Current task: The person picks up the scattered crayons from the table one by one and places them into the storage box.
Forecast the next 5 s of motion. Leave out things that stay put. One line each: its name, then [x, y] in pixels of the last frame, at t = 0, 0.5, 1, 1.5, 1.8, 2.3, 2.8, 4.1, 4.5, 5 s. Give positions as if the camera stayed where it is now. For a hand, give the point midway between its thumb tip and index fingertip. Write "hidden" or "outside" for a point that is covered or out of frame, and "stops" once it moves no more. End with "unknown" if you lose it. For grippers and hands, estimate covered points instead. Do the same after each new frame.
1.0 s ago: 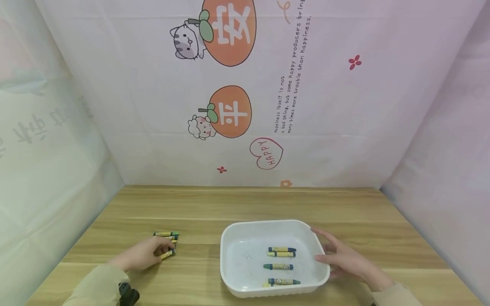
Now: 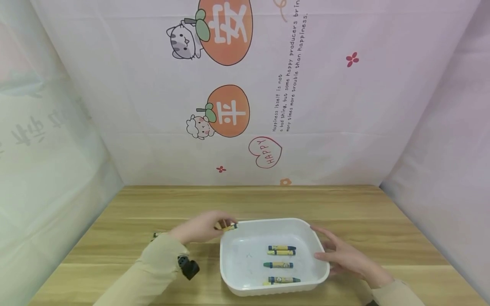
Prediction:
light yellow crayon: [228, 228] [270, 236] [273, 247] [276, 258] stops
left hand: [236, 227] [276, 237] [287, 252] [287, 251] [286, 245] [268, 233] [236, 234] [174, 250] [172, 253] [168, 252]

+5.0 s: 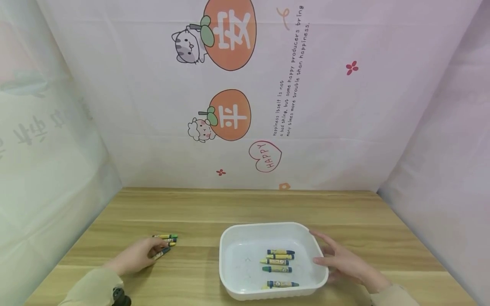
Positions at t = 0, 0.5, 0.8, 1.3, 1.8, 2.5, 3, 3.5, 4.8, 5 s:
dark blue crayon: [161, 253] [173, 248] [202, 239] [257, 237] [259, 250] [253, 244] stops
left hand: [167, 255] [180, 248] [210, 240] [262, 239] [263, 249] [264, 239] [247, 232] [218, 234] [172, 248] [170, 250]

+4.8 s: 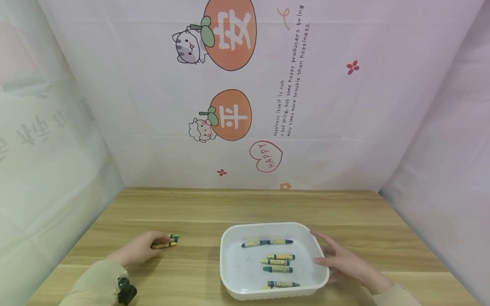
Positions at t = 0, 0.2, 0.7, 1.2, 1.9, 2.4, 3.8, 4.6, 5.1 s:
golden yellow crayon: [163, 246] [163, 245] [161, 248] [162, 249] [188, 242] [238, 233] [276, 251] stops
left hand: [172, 248] [170, 249] [165, 251] [165, 251] [193, 242] [243, 235] [281, 246] [258, 236] [232, 238]

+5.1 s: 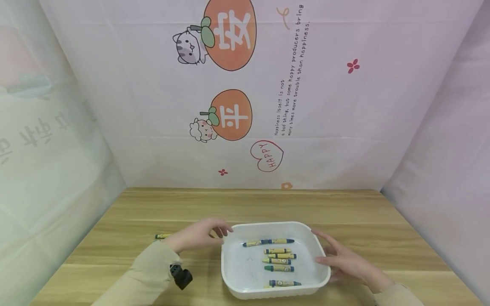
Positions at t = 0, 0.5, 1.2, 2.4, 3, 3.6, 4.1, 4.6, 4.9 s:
dark green crayon: [167, 241] [167, 241] [167, 241] [174, 242] [217, 231] [271, 242] [273, 247] [268, 253] [268, 253]
left hand: [234, 237] [200, 239] [179, 240] [180, 245] [225, 233] [277, 244] [281, 248] [278, 245] [269, 239]

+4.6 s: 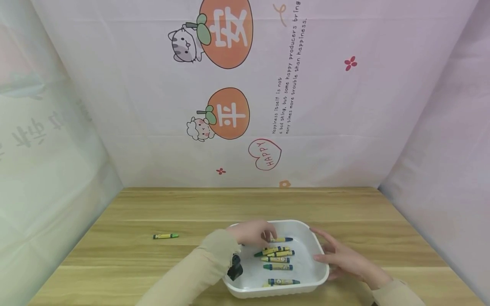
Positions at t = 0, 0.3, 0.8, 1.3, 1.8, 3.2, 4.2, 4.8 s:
light green crayon: [165, 236] [165, 236] [165, 236] [165, 236] [165, 236] [190, 227] [263, 235] [268, 246]
left hand: [277, 244] [267, 238] [242, 231] [207, 231] [185, 236] [202, 230] [273, 242] [268, 249]

